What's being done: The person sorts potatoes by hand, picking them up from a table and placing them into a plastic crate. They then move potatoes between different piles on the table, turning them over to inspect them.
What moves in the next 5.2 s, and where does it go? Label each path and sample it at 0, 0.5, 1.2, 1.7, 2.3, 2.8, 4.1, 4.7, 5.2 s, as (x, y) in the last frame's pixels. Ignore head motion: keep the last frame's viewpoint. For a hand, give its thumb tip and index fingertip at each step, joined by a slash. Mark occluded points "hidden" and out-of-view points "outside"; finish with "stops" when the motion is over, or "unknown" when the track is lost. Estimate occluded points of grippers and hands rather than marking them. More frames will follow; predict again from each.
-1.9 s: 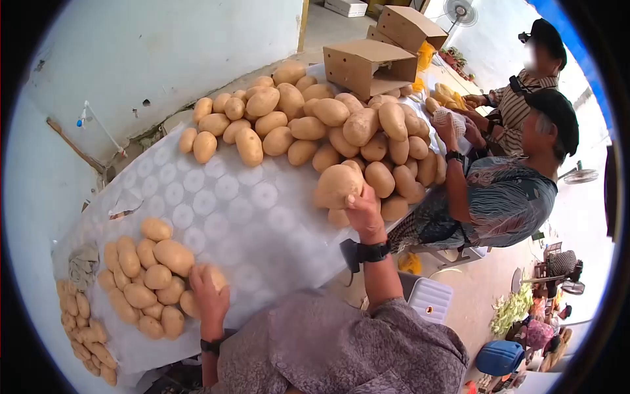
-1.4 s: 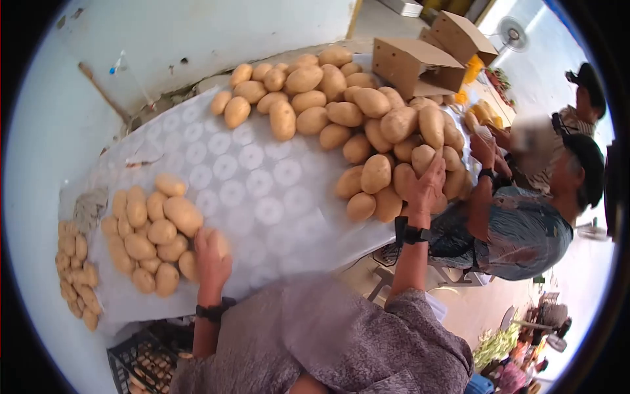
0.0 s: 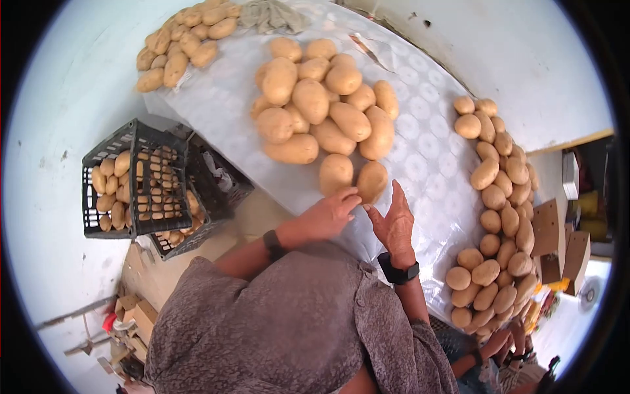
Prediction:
left hand: (351, 217)/(358, 198) (313, 224)/(315, 209) (155, 225)/(142, 211) (140, 227)/(125, 217) (142, 224)/(126, 212) (141, 226)/(126, 211) (85, 174)/(84, 162) (125, 170)/(120, 152) (127, 173)/(122, 160)
right hand: (367, 208)/(395, 182) (370, 205)/(387, 181) (383, 188)/(403, 166) (294, 186)/(297, 164) (245, 176)/(242, 161) (232, 160)/(227, 148) (120, 172)/(118, 165) (125, 168)/(125, 161) (124, 169)/(123, 161)

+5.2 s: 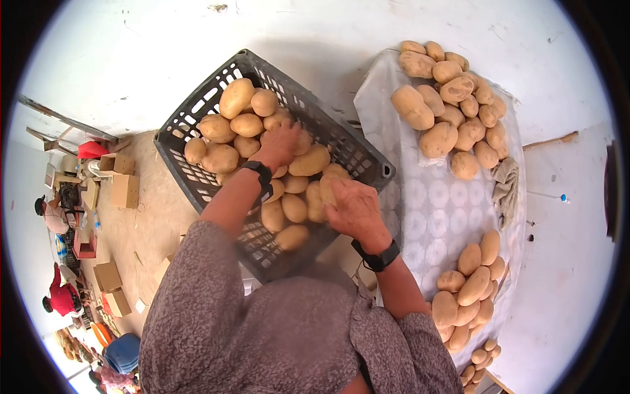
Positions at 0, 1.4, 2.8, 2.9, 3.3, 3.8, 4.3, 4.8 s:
smooth oval potato: (299, 141) (461, 238) (457, 253) stops
plump tan potato: (264, 102) (264, 102) (265, 104) (266, 102) (266, 100) (261, 101) (256, 101) (375, 227)
left hand: (289, 151)/(297, 129) (346, 237)/(351, 214) (262, 116)/(265, 95) (263, 117)/(265, 94) (275, 108)/(266, 93) (273, 106)/(260, 89) (259, 96)/(261, 97) (409, 248)/(412, 222)
right hand: (326, 203)/(334, 191) (450, 245)/(472, 235) (367, 218)/(381, 194) (343, 219)/(354, 193) (343, 209)/(352, 189) (345, 209)/(355, 198) (374, 223)/(388, 201) (388, 286)/(427, 239)

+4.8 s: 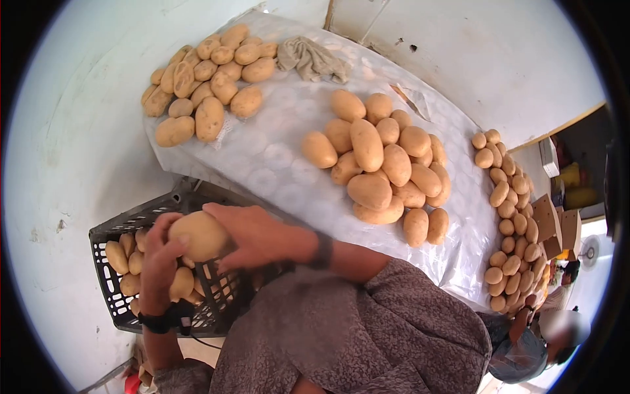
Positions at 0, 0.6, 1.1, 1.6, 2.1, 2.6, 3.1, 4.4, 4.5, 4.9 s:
plump tan potato: (200, 236) (389, 197) (413, 201) (407, 200) hidden hidden hidden (417, 204) stops
large oblong yellowish potato: (117, 256) (117, 256) (117, 256) (117, 256) (117, 256) (116, 251) (122, 249) (157, 227) (200, 214) (365, 170)
left hand: (180, 238)/(182, 216) (369, 218)/(365, 198) (328, 223)/(324, 210) (227, 243)/(222, 227) (88, 278)/(87, 271) (113, 262)/(104, 260) (123, 257)/(112, 263) (128, 244)/(146, 226) (166, 230)/(189, 207) (354, 201)/(349, 174)
right hand: (224, 265)/(206, 208) (385, 220)/(404, 182) (405, 218)/(428, 191) (403, 203)/(424, 174) (233, 220)/(217, 186) (168, 282)/(150, 265) (175, 275)/(167, 262) (199, 250)/(192, 208) (223, 249)/(201, 206) (387, 183)/(368, 164)

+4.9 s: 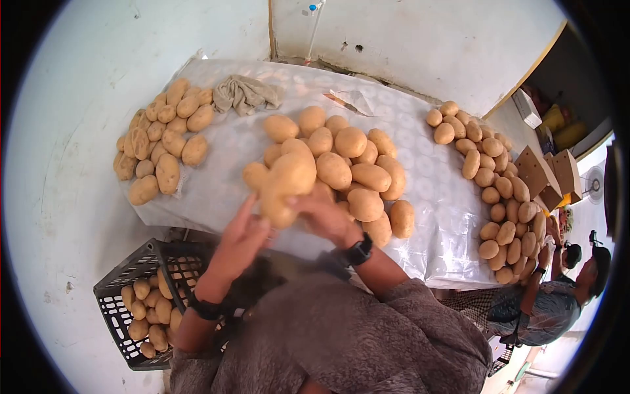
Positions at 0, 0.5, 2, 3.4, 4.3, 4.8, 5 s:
large oblong yellowish potato: (287, 187) (389, 139) hidden hidden hidden hidden hidden
very long large potato: hidden hidden (138, 345) (160, 338) (156, 338) (151, 342) (137, 334)
left hand: (265, 220)/(263, 197) (253, 254)/(255, 241) (119, 321)/(119, 320) (164, 331)/(162, 332) (157, 332)/(157, 331) (140, 338)/(139, 337) (125, 339)/(127, 336)
right hand: (288, 196)/(275, 183) (376, 147)/(388, 160) (148, 297)/(133, 283) (168, 318)/(163, 309) (168, 315)/(164, 305) (160, 318)/(156, 309) (160, 319)/(154, 308)

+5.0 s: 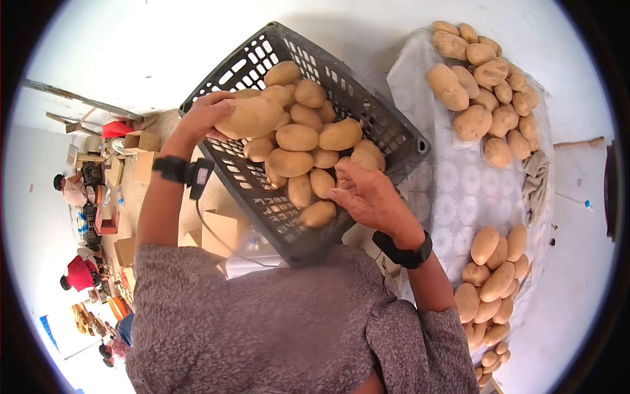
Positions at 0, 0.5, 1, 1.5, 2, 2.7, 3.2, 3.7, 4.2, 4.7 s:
very long large potato: (249, 116) (415, 213) (495, 321) (500, 324) (495, 327) hidden hidden hidden (493, 327) (493, 327)
oblong golden potato: (340, 134) (340, 134) (340, 134) (340, 134) (340, 134) (340, 134) (340, 134) (347, 133) (353, 135) (341, 119)
left hand: (233, 106)/(235, 101) (392, 227)/(403, 170) (478, 326)/(490, 305) (459, 331)/(462, 321) (441, 298)/(450, 283) outside (312, 89)/(312, 83) (337, 147)/(340, 121) (348, 148)/(348, 114) (340, 120)/(351, 105)
right hand: (331, 197)/(337, 171) (409, 293)/(396, 210) (486, 357)/(502, 319) (488, 332)/(497, 339) (494, 330)/(510, 335) (490, 210)/(515, 164) (327, 130)/(333, 116) (356, 139)/(358, 129) (351, 133)/(359, 120) (366, 128)/(392, 95)

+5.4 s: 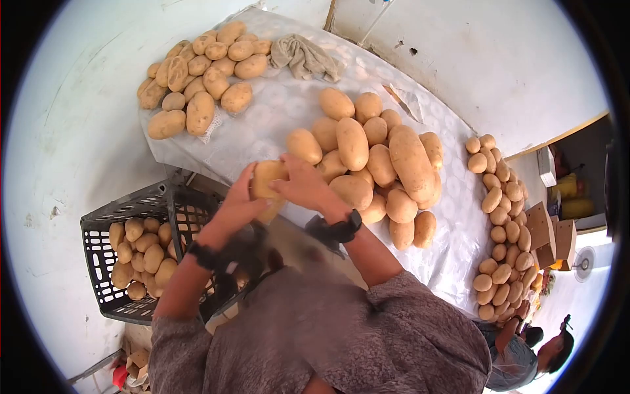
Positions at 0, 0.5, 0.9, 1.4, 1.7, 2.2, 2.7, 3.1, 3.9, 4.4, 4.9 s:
oblong golden potato: (268, 187) (295, 184) stops
large rounded tan potato: (180, 230) (180, 230) (180, 230) (180, 230) (180, 230) (180, 230) (180, 230) (184, 224) (148, 222) (222, 203) (321, 163)
left hand: (269, 201)/(259, 165) (288, 201)/(283, 166) (286, 205)/(287, 173) (283, 200)/(278, 170) (279, 203)/(274, 178) (139, 229)/(133, 207) (176, 223)/(172, 220) (186, 217)/(185, 221) (139, 216)/(144, 209) (212, 195)/(215, 181) (320, 163)/(315, 144)
right hand: (272, 183)/(284, 168) (300, 190)/(309, 181) (305, 190)/(312, 178) (305, 199)/(312, 182) (305, 202)/(310, 179) (208, 211)/(206, 183) (172, 246)/(166, 226) (180, 244)/(175, 225) (208, 239)/(206, 218) (257, 230)/(255, 193) (333, 181)/(338, 168)

